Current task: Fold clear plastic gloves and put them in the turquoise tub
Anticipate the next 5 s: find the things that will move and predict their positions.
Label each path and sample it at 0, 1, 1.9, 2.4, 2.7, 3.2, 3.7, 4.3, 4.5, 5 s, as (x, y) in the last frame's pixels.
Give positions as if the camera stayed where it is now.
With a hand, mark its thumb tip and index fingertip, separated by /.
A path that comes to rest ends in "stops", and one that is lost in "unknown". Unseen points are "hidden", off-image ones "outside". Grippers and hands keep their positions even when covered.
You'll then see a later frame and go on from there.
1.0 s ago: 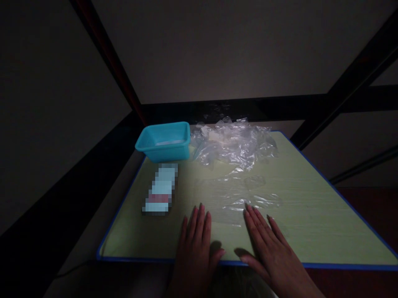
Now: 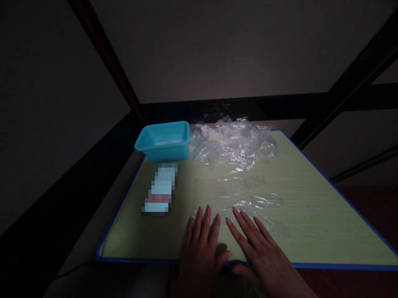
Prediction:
left hand: (227, 248)/(220, 217) (220, 242)/(216, 207) (224, 246)/(219, 209) (221, 234)/(217, 201) (233, 207)/(229, 175) (227, 195)/(226, 171) (202, 194)/(209, 177) (201, 210)/(210, 192) (202, 213)/(212, 196) (199, 209)/(205, 193)
right hand: (230, 262)/(227, 223) (241, 179)/(231, 177) (246, 171)/(242, 174) (236, 193)/(237, 186) (236, 195)/(233, 184) (257, 188)/(244, 178) (266, 193)/(250, 183) (261, 192)/(249, 186) (261, 191)/(248, 184) (255, 213)/(236, 205)

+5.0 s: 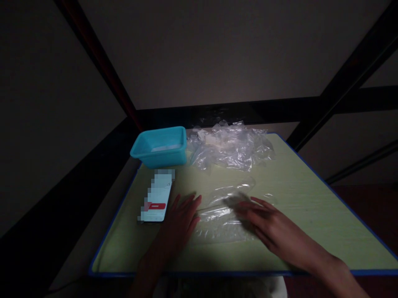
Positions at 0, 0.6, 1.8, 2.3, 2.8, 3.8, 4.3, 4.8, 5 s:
clear plastic glove: (230, 214) (226, 214) (231, 226) (229, 226) (232, 222) (235, 229) (236, 234) stops
left hand: (196, 216)/(202, 199) (194, 217)/(199, 201) (208, 255)/(216, 235) (211, 232)/(220, 211) (209, 210)/(217, 193) (208, 243)/(217, 223) (222, 295)/(222, 233) (213, 243)/(221, 222) (209, 237)/(221, 226)
right hand: (253, 220)/(233, 212) (276, 245)/(257, 229) (250, 189)/(236, 182) (266, 196)/(246, 183) (268, 199)/(246, 183) (270, 273)/(249, 244) (260, 269)/(238, 246) (263, 278)/(241, 248) (263, 270)/(244, 242)

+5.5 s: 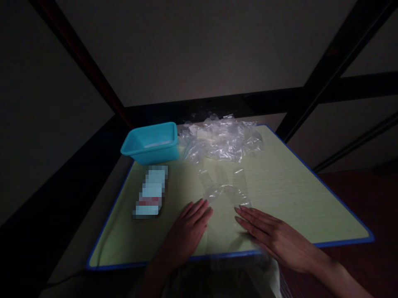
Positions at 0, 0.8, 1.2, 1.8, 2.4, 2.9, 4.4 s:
clear plastic glove: (228, 219) (227, 218) (228, 218) (228, 216) (227, 214) (227, 209) (223, 188)
left hand: (202, 225)/(215, 212) (201, 234)/(213, 211) (209, 221)/(216, 214) (207, 222)/(214, 214) (206, 216)/(213, 215) (204, 209)/(210, 212) (203, 197)/(204, 189)
right hand: (252, 235)/(234, 220) (253, 233)/(236, 214) (252, 233)/(235, 216) (257, 229)/(236, 215) (256, 226)/(237, 216) (256, 218)/(237, 213) (240, 185)/(241, 193)

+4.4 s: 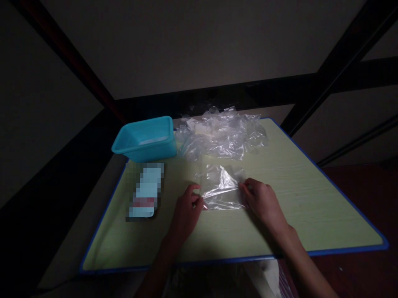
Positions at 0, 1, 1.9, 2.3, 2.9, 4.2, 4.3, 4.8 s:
left hand: (201, 199)/(202, 190) (201, 199)/(203, 191) (201, 206)/(199, 194) (201, 206)/(200, 194) (199, 206)/(198, 191) (224, 199)/(223, 181) stops
right hand: (241, 185)/(242, 194) (240, 188)/(237, 183) (250, 197)/(249, 182) (250, 198)/(248, 183) (252, 199)/(249, 184) (232, 198)/(224, 180) stops

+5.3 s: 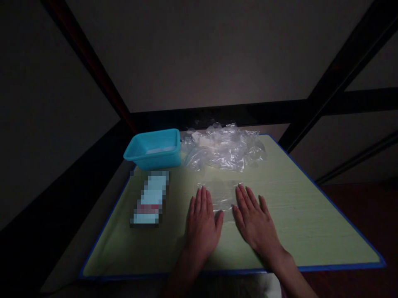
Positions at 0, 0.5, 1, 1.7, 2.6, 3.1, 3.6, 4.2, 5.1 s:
left hand: (219, 211)/(209, 192) (222, 199)/(218, 183) (222, 200)/(219, 185) (216, 197)/(214, 179) (196, 225)/(206, 212) (192, 221)/(200, 209) (193, 220)/(199, 207) (192, 203)/(193, 192) (202, 191)/(200, 182)
right hand: (236, 207)/(236, 189) (226, 198)/(224, 182) (226, 199)/(223, 184) (230, 196)/(227, 180) (249, 224)/(240, 221) (247, 222)/(238, 218) (250, 220)/(232, 214) (246, 220)/(233, 213) (216, 186)/(201, 172)

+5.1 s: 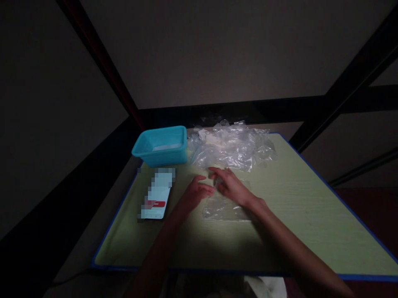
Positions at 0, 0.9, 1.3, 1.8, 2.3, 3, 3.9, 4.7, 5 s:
left hand: (208, 189)/(207, 180) (211, 194)/(212, 177) (212, 199)/(213, 177) (208, 198)/(209, 177) (210, 200)/(209, 178) (207, 205)/(198, 186) (215, 210)/(208, 185) (218, 210)/(213, 183) (217, 208)/(212, 183)

